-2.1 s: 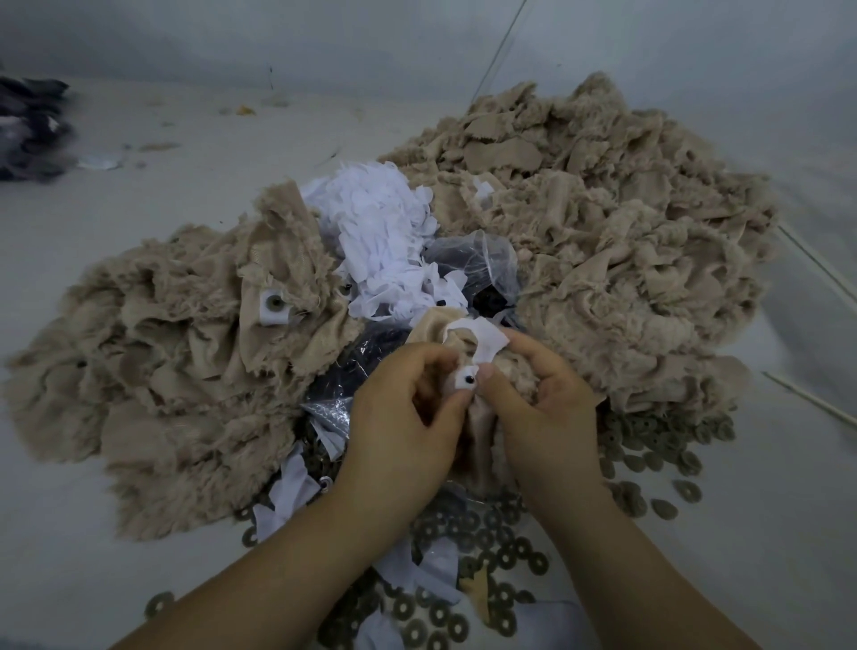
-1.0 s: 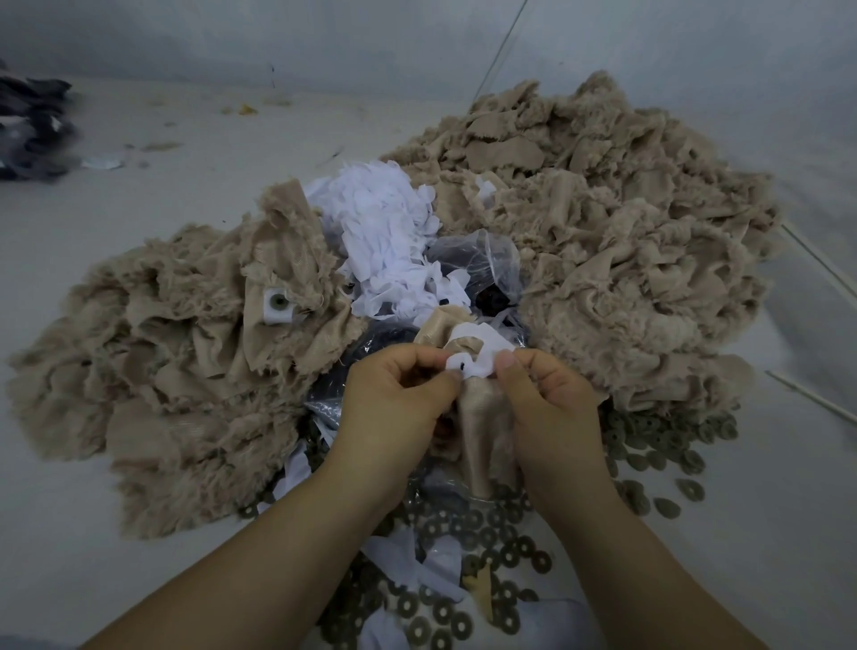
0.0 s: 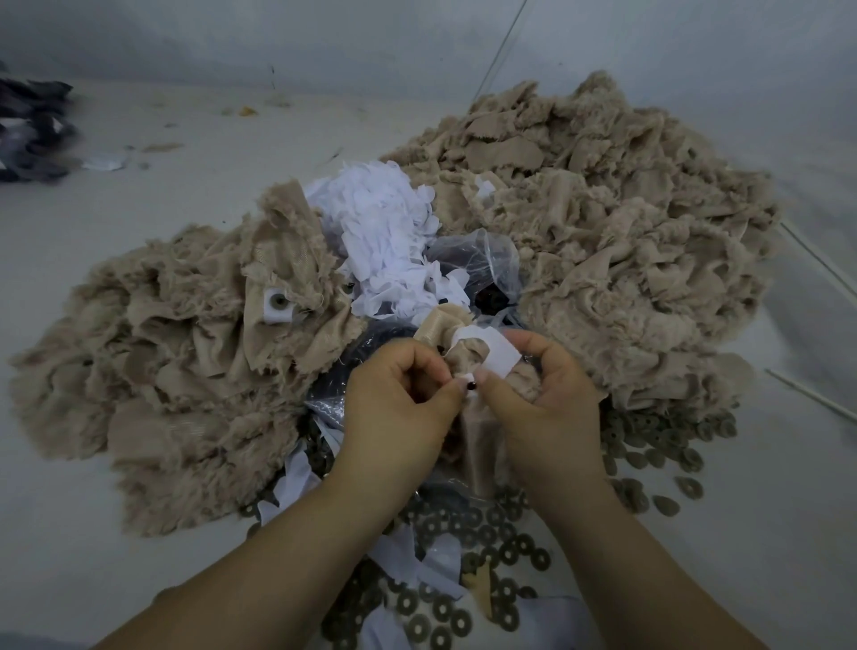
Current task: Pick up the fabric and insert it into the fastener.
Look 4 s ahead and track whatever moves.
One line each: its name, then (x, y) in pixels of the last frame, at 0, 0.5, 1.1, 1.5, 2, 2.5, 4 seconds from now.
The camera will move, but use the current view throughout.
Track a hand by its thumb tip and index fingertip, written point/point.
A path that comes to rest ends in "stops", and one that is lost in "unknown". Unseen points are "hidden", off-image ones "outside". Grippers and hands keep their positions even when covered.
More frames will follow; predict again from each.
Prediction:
tan plush fabric piece with white strip: (479, 398) (478, 409) (471, 409) (475, 413) (469, 423) stops
left hand: (459, 378)/(447, 383) (457, 392)/(471, 371) (434, 377)/(440, 365) (447, 390)/(455, 377) (445, 387)/(449, 374) (451, 384)/(449, 376) (436, 367)/(439, 364)
right hand: (476, 369)/(494, 340) (474, 370)/(487, 315) (534, 483)/(558, 499) (518, 465)/(532, 460) (460, 362)/(452, 348) (466, 366)/(458, 345) (457, 373)/(450, 358)

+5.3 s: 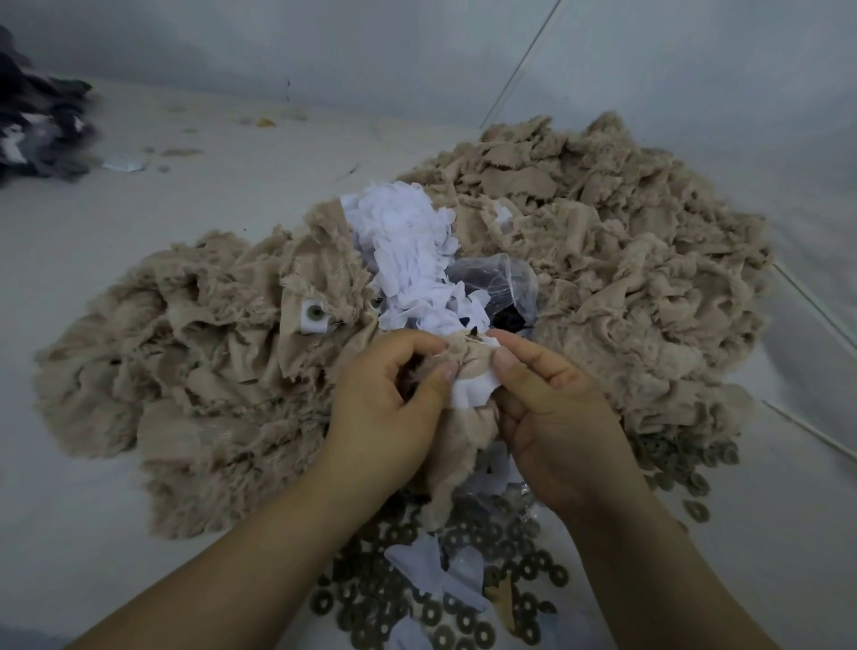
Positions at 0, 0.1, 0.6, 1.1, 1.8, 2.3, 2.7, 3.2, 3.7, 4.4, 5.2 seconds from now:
tan plush fabric piece with white strip: (458, 409) (449, 408) (420, 402) (310, 293) (312, 292) (304, 301) stops
tan plush fabric piece: hidden hidden hidden (579, 359) (589, 331) (585, 336) (547, 317) (533, 334) (481, 348) (492, 394) (473, 380)
left hand: (449, 362)/(458, 353) (434, 354)/(446, 344) (399, 336)/(427, 320) (322, 390)/(330, 389) (344, 405)/(353, 394) (426, 405)/(429, 399) (524, 363)/(520, 301) (451, 299)/(470, 299) (423, 316)/(433, 315) (478, 324)/(450, 350) (451, 314)/(460, 345)
right hand: (502, 355)/(482, 332) (503, 355)/(482, 330) (476, 369)/(476, 316) (448, 379)/(438, 372) (582, 351)/(596, 319) (586, 338)/(601, 329) (558, 338)/(550, 326) (602, 356)/(593, 351) (540, 330)/(520, 283) (504, 334)/(464, 338) (507, 340)/(471, 329)

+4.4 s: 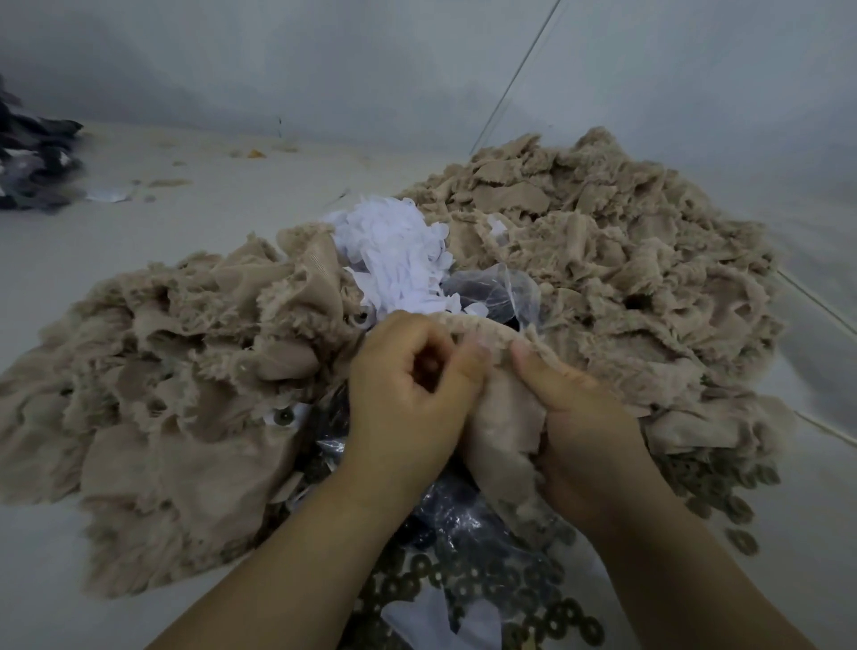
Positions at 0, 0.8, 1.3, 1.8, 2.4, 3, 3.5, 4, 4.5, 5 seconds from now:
tan plush fabric piece: (502, 409) (478, 394) (500, 401) (500, 386) (484, 373) (489, 380) (502, 388) (510, 393) (509, 398) (504, 402)
left hand: (481, 329)/(450, 362) (449, 323)/(461, 356) (482, 350)/(480, 362) (472, 333)/(468, 342) (451, 329)/(453, 333) (458, 333)/(462, 342) (476, 338)/(474, 348) (490, 359)/(483, 356) (489, 367)/(484, 366) (491, 368)/(489, 368)
right hand: (510, 343)/(464, 350) (513, 349)/(472, 339) (496, 363)/(455, 366) (545, 325)/(513, 339) (519, 367)/(518, 367) (546, 352)/(535, 341) (515, 395)/(496, 374) (494, 378)/(492, 349) (489, 380)/(489, 377) (508, 365)/(493, 360)

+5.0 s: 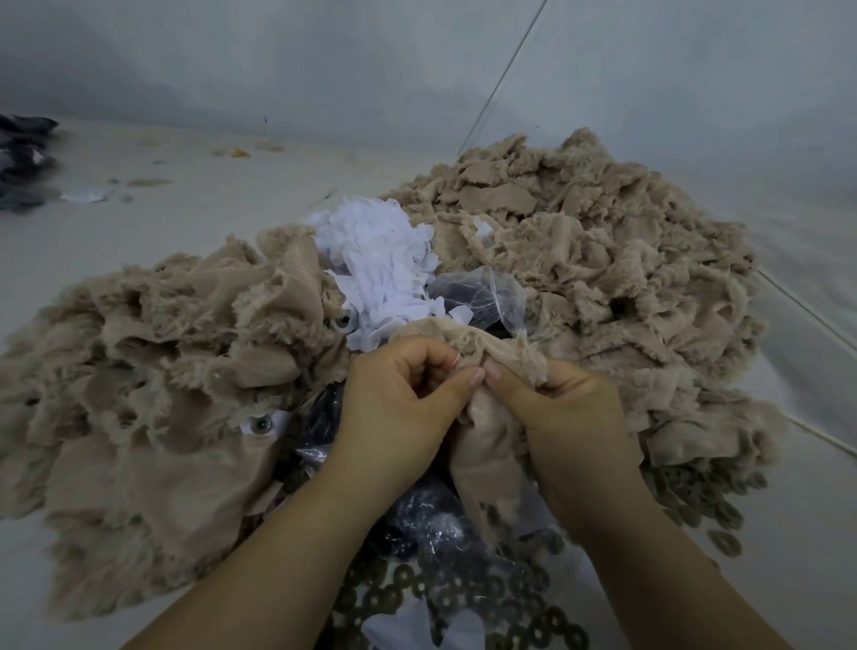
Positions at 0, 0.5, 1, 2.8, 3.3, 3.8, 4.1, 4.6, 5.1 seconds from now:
tan plush fabric piece: (485, 409) (486, 414) (491, 417) hidden (495, 432) (499, 435) (493, 439) stops
left hand: (474, 372)/(472, 373) (458, 365)/(466, 379) (453, 363)/(474, 362) unknown
right hand: (490, 370)/(476, 364) (489, 364)/(480, 354) (484, 363)/(492, 328) unknown

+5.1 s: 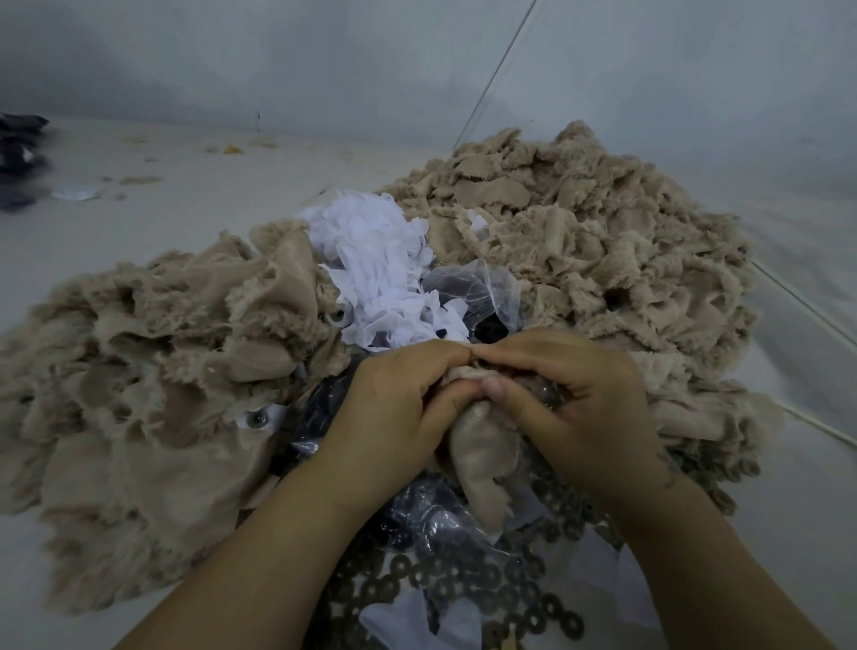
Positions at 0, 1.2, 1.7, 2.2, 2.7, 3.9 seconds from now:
tan plush fabric piece: (482, 429) (482, 430) (485, 412) (487, 394) (488, 397) (490, 403)
olive ring washer: hidden hidden (494, 355) (490, 402) (471, 397) (461, 392)
left hand: (478, 365)/(487, 350) (472, 360)/(468, 362) (469, 352)/(468, 335) (464, 355)/(451, 383) (468, 344)/(443, 378) (458, 346)/(462, 383)
right hand: (488, 373)/(480, 340) (481, 365)/(473, 354) (545, 302)/(537, 383) (499, 367)/(470, 345) (506, 336)/(459, 344) (492, 369)/(446, 361)

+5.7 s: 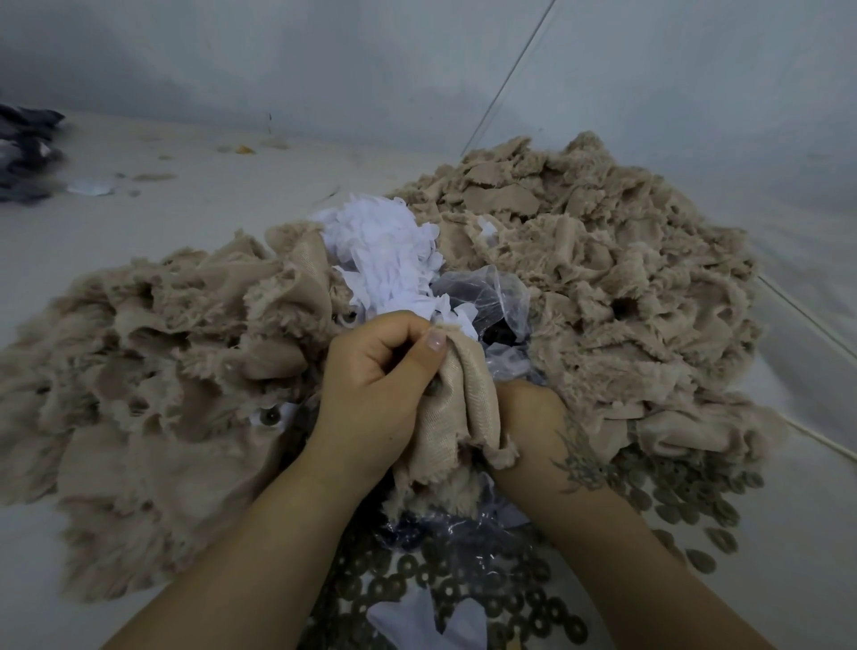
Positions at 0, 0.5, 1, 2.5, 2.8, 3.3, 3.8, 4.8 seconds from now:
tan plush fabric piece: (451, 415) (447, 417) (448, 413) (479, 406) (478, 409) (472, 415) (477, 421) (484, 426)
left hand: (439, 331)/(442, 368) (433, 330)/(441, 367) (425, 326)/(433, 363) (466, 344)/(471, 369) (478, 362)/(481, 376) (477, 365)/(468, 385) (471, 355)/(482, 379) (479, 366)/(483, 375)

